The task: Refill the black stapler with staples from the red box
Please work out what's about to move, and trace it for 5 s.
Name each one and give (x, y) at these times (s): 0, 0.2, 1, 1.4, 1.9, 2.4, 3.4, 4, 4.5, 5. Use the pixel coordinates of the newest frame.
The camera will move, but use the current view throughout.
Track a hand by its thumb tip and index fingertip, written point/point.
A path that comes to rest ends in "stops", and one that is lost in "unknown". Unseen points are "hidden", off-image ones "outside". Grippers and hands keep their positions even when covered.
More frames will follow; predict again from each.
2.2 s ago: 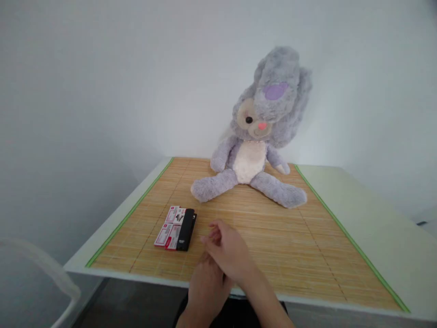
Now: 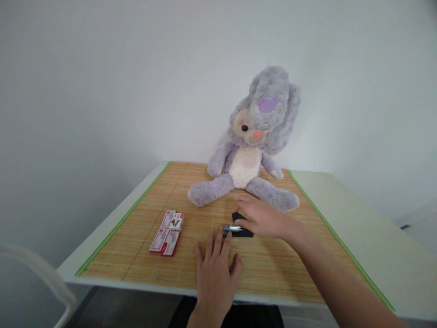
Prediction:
black stapler: (239, 227) (241, 228) (252, 228) stops
red and white staple box: (170, 242) (170, 242) (170, 242) (170, 242) (194, 251) (242, 257) (240, 254) (231, 254) (231, 254) (244, 255)
left hand: (233, 256)/(234, 232) (233, 256)/(233, 232) (231, 253)/(232, 229) (195, 255)/(193, 235) (191, 259)/(195, 245) (233, 264)/(238, 244) (226, 264)/(228, 250) stops
right hand: (238, 222)/(236, 216) (254, 218)/(249, 212) (287, 231)/(281, 222) (308, 241)/(302, 226) (274, 263)/(265, 253) (260, 260)/(252, 262) (249, 265)/(242, 247) (237, 255)/(233, 257) (244, 252)/(241, 255) (260, 263)/(256, 248)

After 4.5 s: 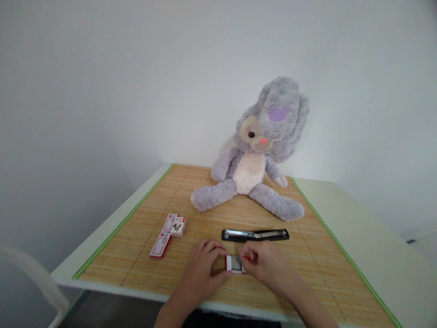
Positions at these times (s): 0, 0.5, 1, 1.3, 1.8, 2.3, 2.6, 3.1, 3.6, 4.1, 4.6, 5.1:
black stapler: (254, 235) (254, 235) (254, 235) (254, 235) (254, 235) (253, 236) (248, 245) (246, 246) (251, 246) (251, 246) (258, 244) (248, 244)
red and white staple box: (235, 264) (248, 265) (246, 268) stops
strip of silver staples: (242, 260) (245, 261) (238, 263) (238, 264) (237, 264) (237, 260) (244, 240) (240, 242) (240, 244) hidden hidden hidden
left hand: (228, 276)/(230, 260) (230, 276)/(232, 259) (236, 280)/(238, 260) (236, 280)/(238, 260) (237, 271)/(235, 254) (229, 245)/(229, 233) (231, 253)/(231, 241) stops
right hand: (247, 262)/(244, 265) (264, 274)/(259, 258) (256, 277)/(253, 272) (256, 278)/(253, 274) (250, 273)/(245, 256) (242, 262)/(237, 262) (246, 241)/(242, 241) (243, 243)/(241, 246) (251, 249)/(251, 248) (242, 251)/(244, 240) (286, 235)/(279, 234) (256, 231)/(259, 233)

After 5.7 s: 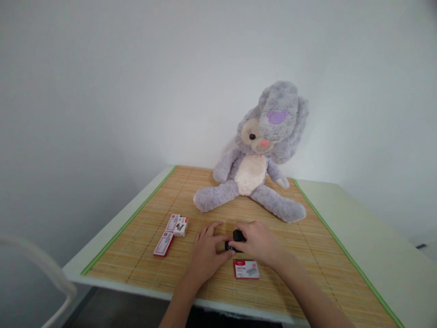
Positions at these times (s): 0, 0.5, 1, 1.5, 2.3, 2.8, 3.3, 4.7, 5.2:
black stapler: (238, 240) (245, 242) (255, 242) (256, 242) (249, 256) stops
red and white staple box: (247, 270) (247, 270) (249, 270) (230, 255) (237, 266) (237, 264) (236, 263) hidden hidden
red-bordered white staple box: (173, 223) (173, 223) (173, 223) (173, 223) (173, 223) (173, 223) (173, 223) (239, 262) (240, 261)
left hand: (233, 253)/(233, 241) (232, 250)/(233, 236) (251, 286)/(257, 255) (236, 256)/(233, 249) (241, 288)/(240, 254) (241, 287)/(237, 240) (173, 226)/(165, 221) (235, 260)/(237, 256) (235, 258)/(237, 254)
right hand: (233, 244)/(237, 239) (248, 247)/(245, 240) (258, 245)/(256, 239) (258, 249)/(257, 246) (256, 283)/(252, 263) stops

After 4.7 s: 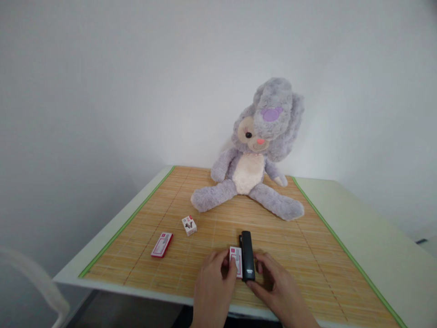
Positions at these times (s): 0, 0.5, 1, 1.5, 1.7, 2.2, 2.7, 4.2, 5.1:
red-bordered white staple box: (162, 244) (162, 244) (161, 244) (190, 243) (224, 251) (233, 258) (237, 260) (235, 260) (235, 256)
small white staple remover box: (189, 225) (189, 225) (189, 225) (189, 225) (189, 225) (189, 225) (189, 225) (236, 237) (241, 238)
left hand: (232, 259)/(235, 255) (232, 257)/(234, 253) (163, 251)/(154, 242) (192, 252)/(186, 244) (222, 259)/(220, 251) (230, 259)/(232, 258) (229, 256)/(231, 264) (232, 233)/(235, 236) (236, 254)/(229, 238)
right hand: (253, 282)/(249, 259) (253, 281)/(249, 259) (253, 281)/(250, 258) (253, 280)/(251, 261) (253, 281)/(250, 263) (253, 281)/(251, 266) (252, 281)/(249, 260) (245, 282)/(253, 270) (246, 280)/(246, 258)

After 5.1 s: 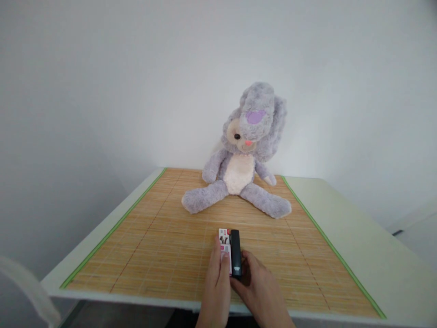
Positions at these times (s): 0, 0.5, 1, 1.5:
black stapler: (236, 252) (240, 256) (294, 252) (303, 252)
red-bordered white staple box: (226, 256) (230, 257) (287, 256) (296, 260)
small white staple remover box: (224, 237) (228, 239) (276, 238) (284, 238)
left hand: (226, 253)/(220, 238) (230, 258)/(221, 241) (292, 268)/(271, 241) (284, 255)/(274, 234)
right hand: (236, 279)/(236, 258) (240, 281)/(236, 269) (300, 281)/(301, 279) (304, 276)/(300, 265)

